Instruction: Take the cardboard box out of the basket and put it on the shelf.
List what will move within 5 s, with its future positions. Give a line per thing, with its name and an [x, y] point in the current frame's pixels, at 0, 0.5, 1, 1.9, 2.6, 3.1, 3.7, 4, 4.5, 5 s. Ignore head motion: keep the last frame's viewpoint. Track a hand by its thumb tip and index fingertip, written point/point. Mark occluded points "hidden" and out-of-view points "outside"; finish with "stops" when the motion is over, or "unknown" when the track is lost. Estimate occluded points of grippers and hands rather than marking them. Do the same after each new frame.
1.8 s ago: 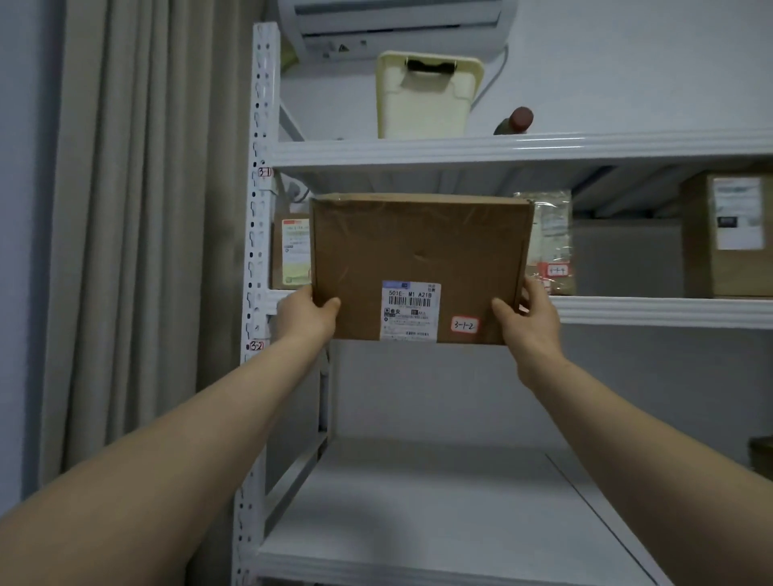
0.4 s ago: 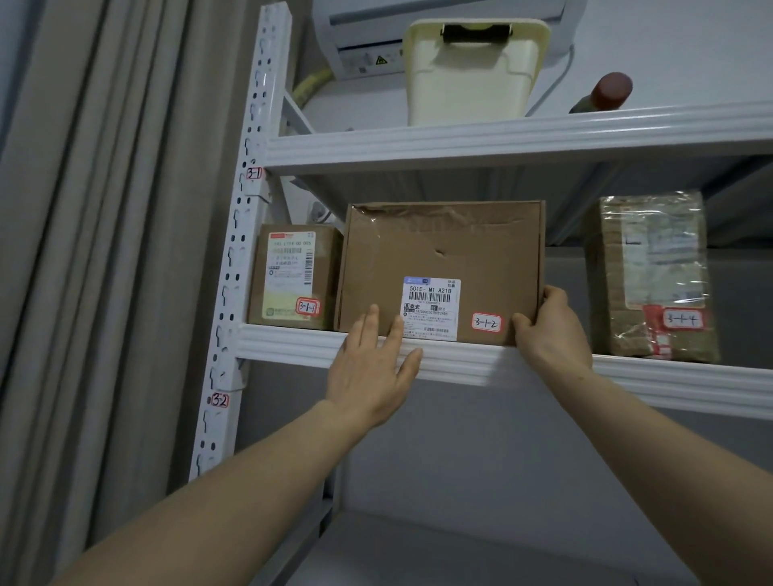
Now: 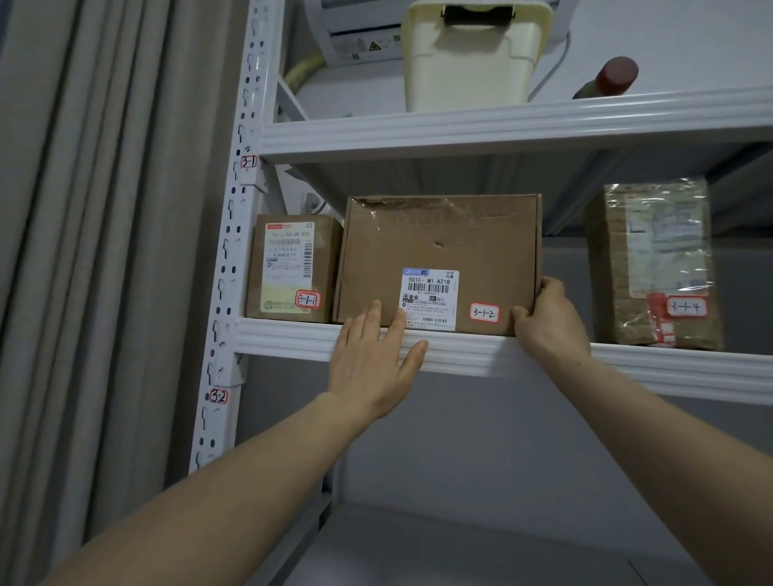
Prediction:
large flat cardboard box labeled 3-1-2: [440, 265] [441, 263] [424, 306] stops
left hand: [419, 339]/[400, 303] [415, 342]/[391, 307] [316, 439]/[309, 379] unknown
right hand: [520, 307]/[537, 289] [520, 316]/[536, 303] [356, 440]/[349, 371] unknown

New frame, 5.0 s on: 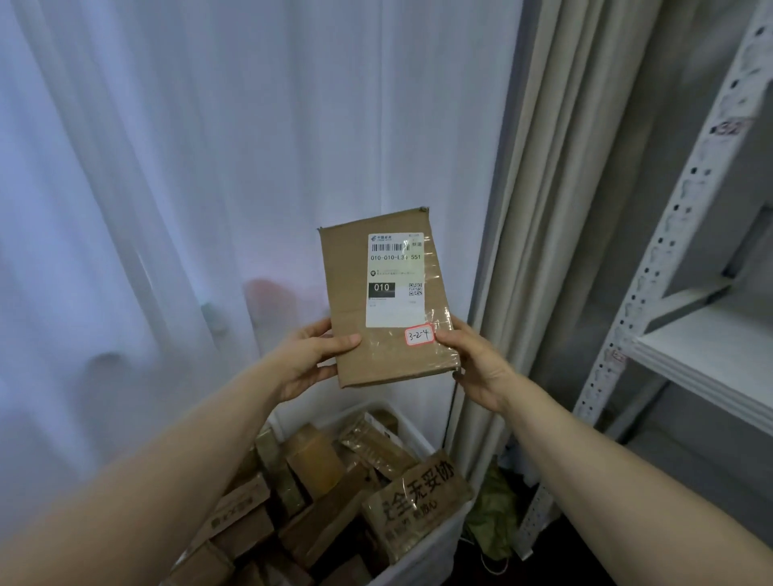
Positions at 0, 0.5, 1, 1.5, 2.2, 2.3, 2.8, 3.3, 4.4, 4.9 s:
tall cardboard box with white 010 label: [386, 297] [525, 345] outside outside outside outside outside outside hidden hidden
left hand: [359, 341]/[357, 322] [481, 384]/[485, 351] [750, 425]/[728, 394] outside outside outside outside outside [532, 498]/[500, 474] [357, 508]/[337, 493]
right hand: [429, 335]/[423, 312] [561, 376]/[577, 357] outside outside outside outside outside outside [571, 521]/[568, 489] [434, 495]/[439, 481]

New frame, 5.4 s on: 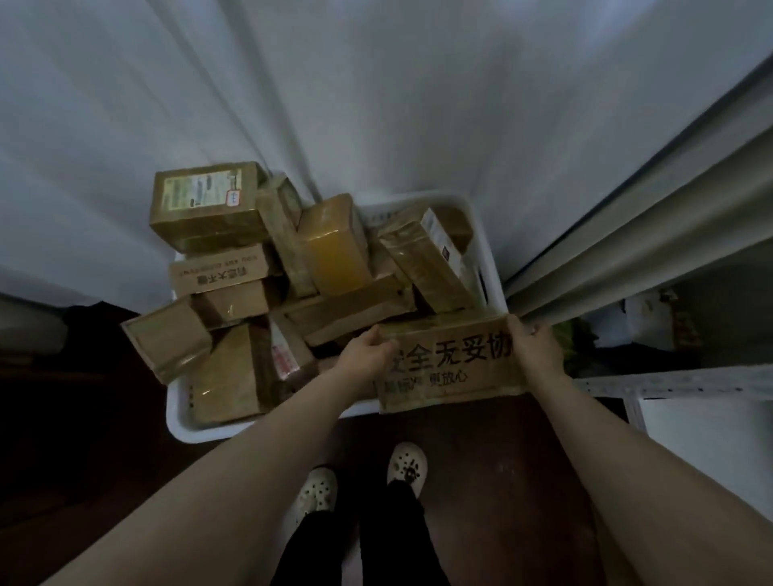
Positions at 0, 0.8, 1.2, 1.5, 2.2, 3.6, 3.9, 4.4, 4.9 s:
taped cardboard box with Chinese print and yellow label: [451, 362] [474, 413] hidden hidden hidden hidden hidden hidden hidden
left hand: [394, 340]/[375, 325] [413, 455]/[376, 262] outside/[446, 231] unknown
right hand: [510, 312]/[521, 324] [660, 370]/[624, 341] unknown

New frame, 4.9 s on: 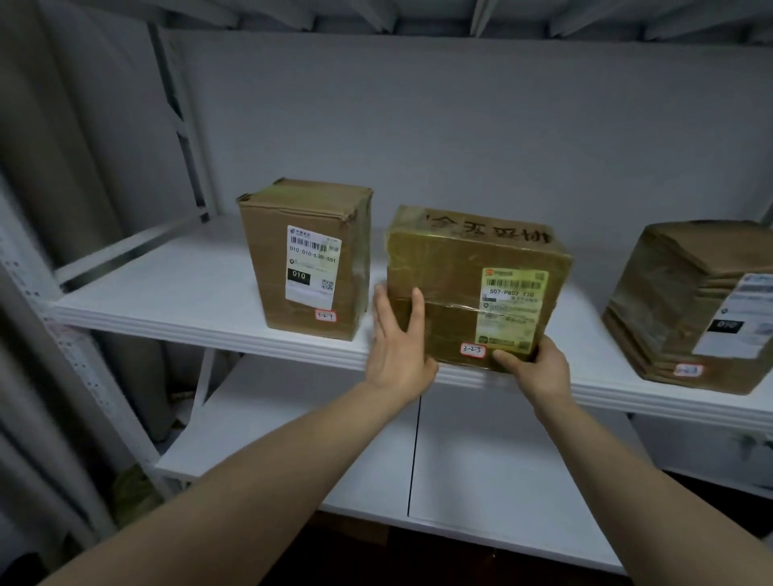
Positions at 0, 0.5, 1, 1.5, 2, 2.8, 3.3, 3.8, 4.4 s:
taped cardboard box with Chinese print and yellow label: [473, 290] [440, 279] [442, 277] [437, 279] stops
left hand: [431, 355]/[415, 283] [413, 388]/[410, 321] [434, 240]/[419, 201] [427, 243]/[413, 216] [379, 338]/[354, 301] outside unknown
right hand: [496, 351]/[515, 336] [478, 339]/[494, 318] [480, 339]/[494, 318] [475, 339]/[489, 319] [434, 399]/[439, 363] outside outside outside unknown

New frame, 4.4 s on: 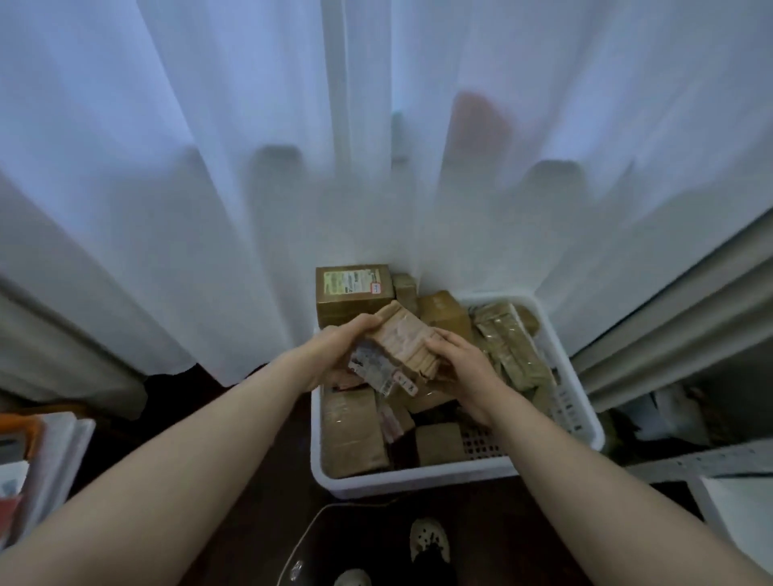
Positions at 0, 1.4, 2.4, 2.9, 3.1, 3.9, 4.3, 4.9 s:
small crumpled cardboard box labeled 3-1-8: [395, 349] outside hidden hidden hidden hidden hidden hidden
left hand: [384, 317]/[375, 339] outside unknown
right hand: [422, 341]/[418, 333] outside unknown

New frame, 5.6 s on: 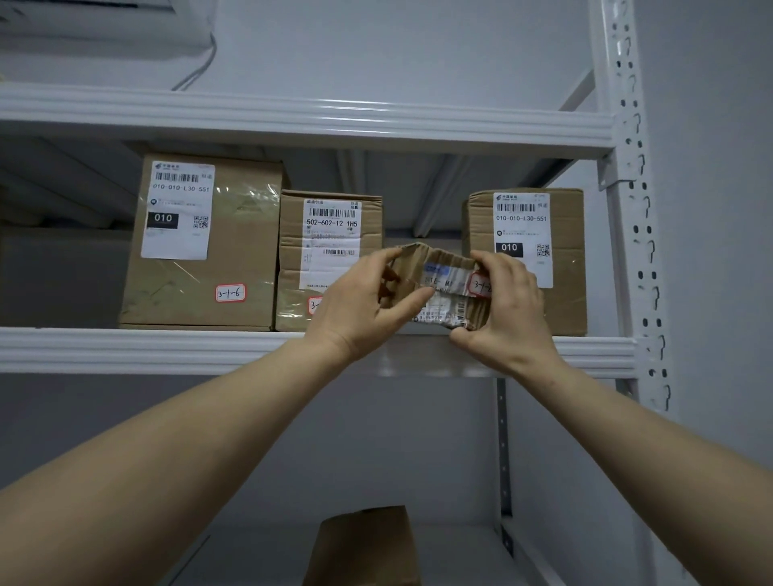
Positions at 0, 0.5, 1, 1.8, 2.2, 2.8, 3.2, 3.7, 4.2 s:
left hand: [434, 287]/[406, 245] [427, 299]/[413, 231] [425, 299]/[424, 247] [423, 300]/[414, 243] [373, 307]/[366, 257] outside unknown
right hand: [453, 329]/[472, 254] [465, 336]/[475, 254] [455, 306]/[467, 253] [465, 316]/[475, 264] [427, 321]/[427, 273] outside unknown

